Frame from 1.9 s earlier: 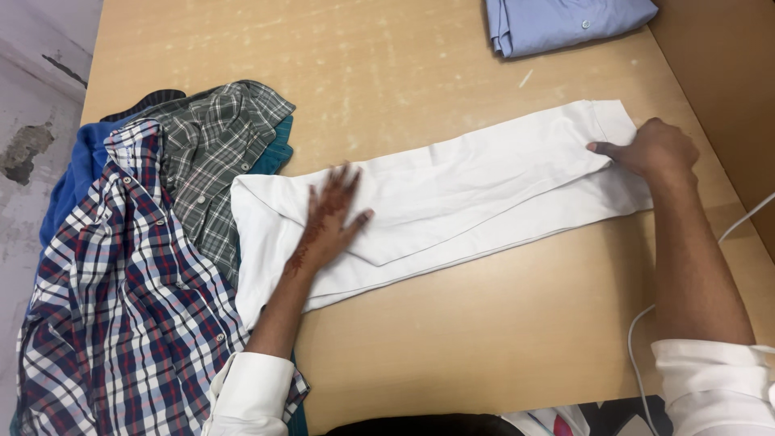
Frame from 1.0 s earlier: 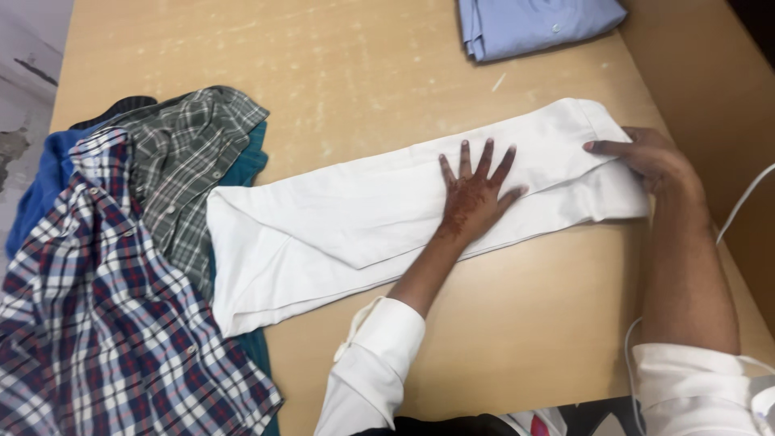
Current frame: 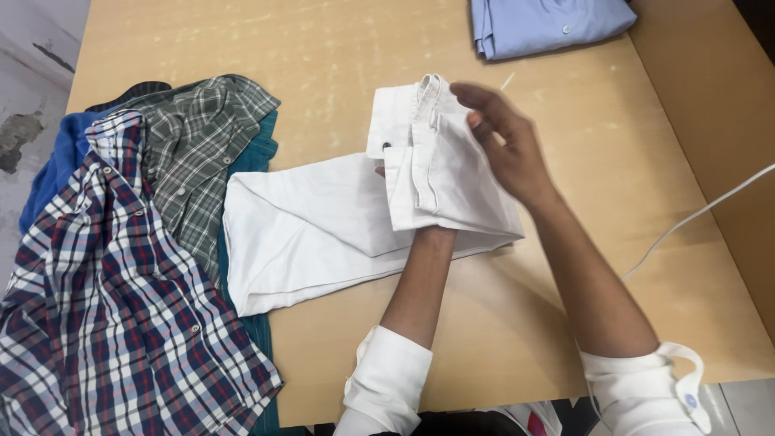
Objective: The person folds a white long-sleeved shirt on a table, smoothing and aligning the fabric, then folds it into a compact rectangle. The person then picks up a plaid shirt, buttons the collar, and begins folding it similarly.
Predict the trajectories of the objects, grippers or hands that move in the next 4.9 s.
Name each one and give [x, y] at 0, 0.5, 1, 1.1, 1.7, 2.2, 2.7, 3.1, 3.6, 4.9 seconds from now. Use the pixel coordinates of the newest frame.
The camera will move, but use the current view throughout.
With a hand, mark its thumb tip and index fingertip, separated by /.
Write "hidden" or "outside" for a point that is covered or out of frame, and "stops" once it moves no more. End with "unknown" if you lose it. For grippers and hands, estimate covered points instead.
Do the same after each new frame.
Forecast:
white long-sleeved shirt: [387, 218] [374, 220] [383, 216] [369, 220] stops
left hand: [372, 158]/[420, 105] [358, 202]/[400, 163] [343, 178]/[324, 153] [391, 170]/[382, 139] [449, 205]/[406, 170] [384, 178]/[389, 159] [385, 184]/[383, 160] [384, 183]/[384, 161] [399, 187]/[391, 195] [400, 188]/[386, 171]
right hand: [462, 121]/[454, 86] [402, 192]/[405, 146] [400, 188]/[398, 152] [426, 160]/[412, 144] [499, 134]/[497, 128] [431, 193]/[430, 182] [423, 190]/[418, 175] [405, 228]/[393, 213] [424, 195]/[413, 175] [418, 195]/[410, 183]

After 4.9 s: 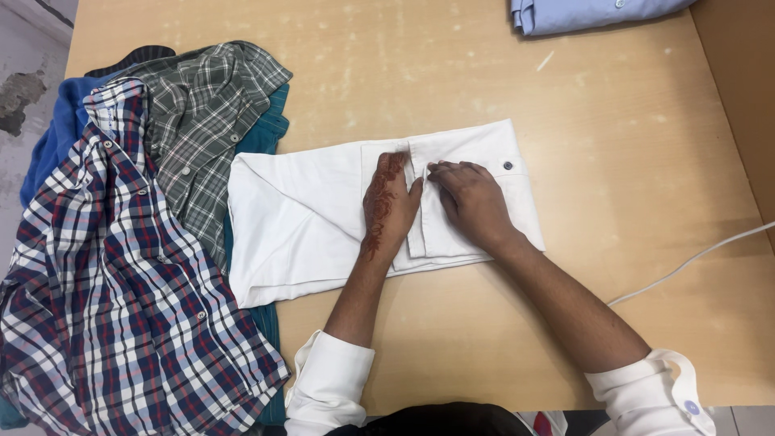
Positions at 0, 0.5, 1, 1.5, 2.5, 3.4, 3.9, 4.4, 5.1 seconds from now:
white long-sleeved shirt: [384, 213] [383, 216] [398, 207] [461, 198] [389, 198] [401, 205] [402, 206] [394, 203] [401, 202]
left hand: [419, 179]/[406, 159] [437, 184]/[416, 155] [441, 174]/[429, 142] [492, 223]/[480, 175] [460, 255]/[456, 238] [341, 169]/[329, 161] [340, 172]/[334, 161] [337, 185]/[303, 143] [388, 170]/[370, 145]
right hand: [440, 188]/[432, 175] [466, 162]/[490, 125] [527, 153]/[513, 150] [552, 154]/[556, 119] [380, 201]/[389, 160] [375, 118]/[379, 101] [415, 149]/[433, 130] [372, 218]/[378, 169] [446, 178]/[460, 178]

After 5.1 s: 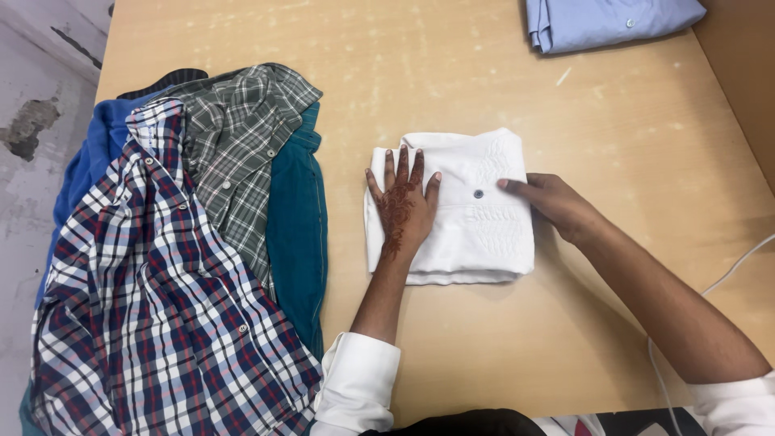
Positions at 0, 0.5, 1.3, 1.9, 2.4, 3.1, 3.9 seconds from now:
white long-sleeved shirt: [451, 208] [478, 138] [472, 206] [468, 204] [470, 199] [467, 202] [470, 206]
left hand: [439, 176]/[417, 153] [383, 153]/[368, 128] [391, 152]/[382, 135] [442, 186]/[456, 148] [461, 191]/[455, 172] [438, 159]/[454, 151] [453, 165]/[463, 155]
right hand: [500, 183]/[506, 183] [498, 113]/[495, 86] [482, 211]/[484, 190] [503, 170]/[499, 154] [468, 193]/[479, 177] [456, 207]/[456, 189] [538, 167]/[524, 154]

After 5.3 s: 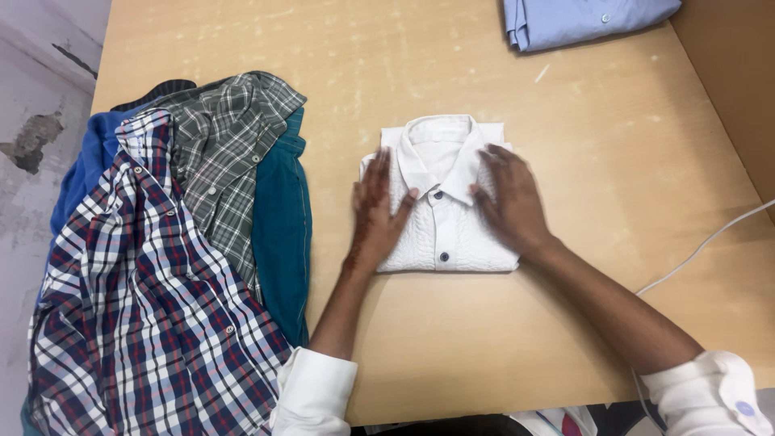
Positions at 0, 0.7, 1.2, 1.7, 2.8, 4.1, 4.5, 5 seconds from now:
white long-sleeved shirt: [441, 199] [441, 193] [442, 191] [442, 191] [442, 188] [452, 186] [450, 204] [462, 224]
left hand: [419, 193]/[384, 150] [383, 163]/[369, 162] [378, 153]/[372, 157] [387, 156]/[376, 156] [382, 159]/[392, 156] [378, 155]/[373, 131] [368, 186]/[424, 193] [424, 227]/[439, 223]
right hand: [475, 186]/[486, 151] [496, 170]/[517, 162] [498, 165]/[514, 171] [502, 165]/[509, 165] [494, 166]/[508, 135] [438, 253]/[418, 200] [457, 272]/[433, 215] [532, 219]/[551, 262]

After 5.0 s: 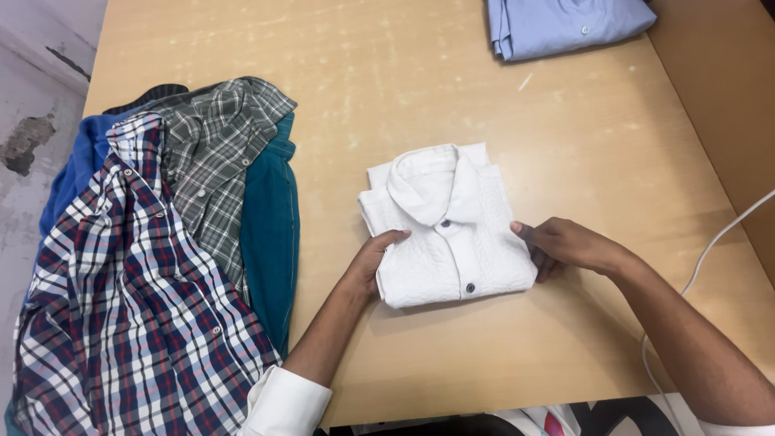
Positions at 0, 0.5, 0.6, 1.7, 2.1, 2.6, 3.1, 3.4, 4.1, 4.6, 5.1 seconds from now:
white long-sleeved shirt: [446, 230] [443, 234] [448, 246] [434, 252] [429, 231] [520, 120] outside outside outside outside outside
left hand: [408, 233]/[424, 230] [395, 239]/[416, 237] [397, 244]/[418, 240] [414, 263]/[359, 216] [425, 243]/[379, 171] [481, 195]/[466, 108] [502, 159]/[499, 143] [503, 152]/[503, 139] [504, 144]/[506, 134] stops
right hand: [513, 225]/[532, 267] [499, 220]/[484, 234] [491, 221]/[473, 219] [482, 268]/[443, 248] [450, 253]/[447, 224] [506, 165]/[502, 149] [560, 4]/[579, 9] outside outside [524, 57]/outside [513, 45]/outside

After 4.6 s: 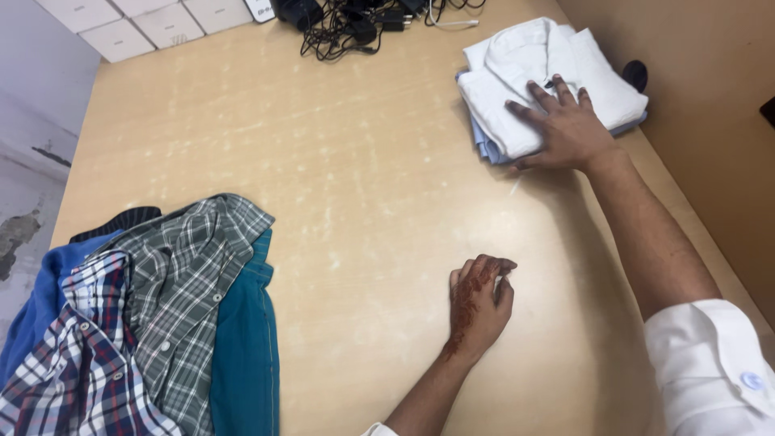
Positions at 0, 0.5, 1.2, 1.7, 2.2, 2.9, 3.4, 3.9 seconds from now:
white long-sleeved shirt: [545, 87] [546, 86] [533, 86] [545, 86] [599, 166] stops
navy, red and white plaid shirt: [79, 363] [79, 363] [79, 363] [79, 363] [79, 363] [79, 363] outside outside
left hand: [506, 281]/[512, 267] [510, 279]/[513, 267] [509, 281]/[512, 268] [509, 284]/[512, 272] [484, 277]/[480, 270] [269, 347]/[245, 328] [226, 343]/[204, 334] outside
right hand: [521, 161]/[517, 104] [507, 145]/[514, 99] [468, 145]/[499, 92] [511, 164]/[520, 111] [478, 229]/[472, 200] [417, 353]/[406, 351] [399, 358]/[390, 354] [547, 314]/[542, 276]

